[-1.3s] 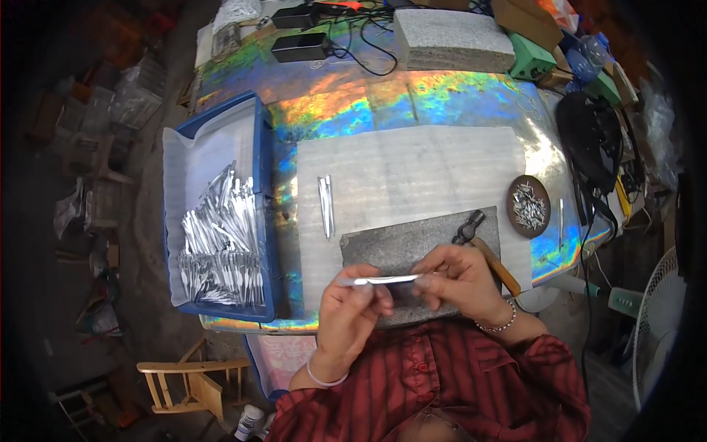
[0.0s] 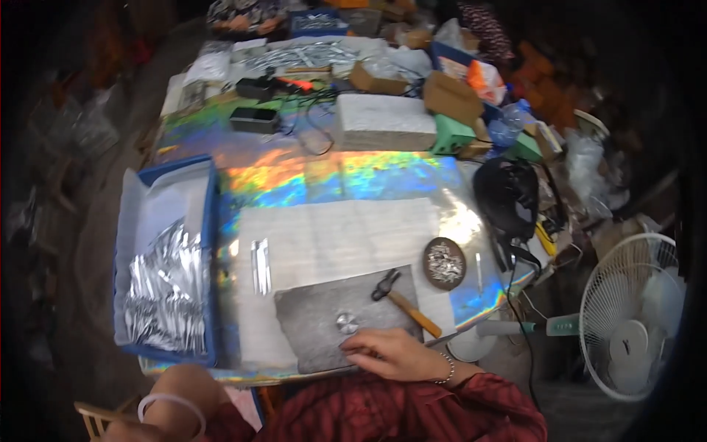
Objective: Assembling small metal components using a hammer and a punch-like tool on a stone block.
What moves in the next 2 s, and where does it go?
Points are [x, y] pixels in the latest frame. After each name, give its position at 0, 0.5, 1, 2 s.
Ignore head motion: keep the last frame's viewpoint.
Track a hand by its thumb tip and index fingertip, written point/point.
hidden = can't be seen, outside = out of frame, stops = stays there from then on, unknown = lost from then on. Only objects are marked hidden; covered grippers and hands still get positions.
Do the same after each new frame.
wooden-handled hammer: [405, 305] [405, 305] [410, 303] [463, 269]
right hand: [356, 358]/[351, 346] [340, 372]/[335, 359] [416, 298]/[421, 279] [459, 272]/[463, 264]

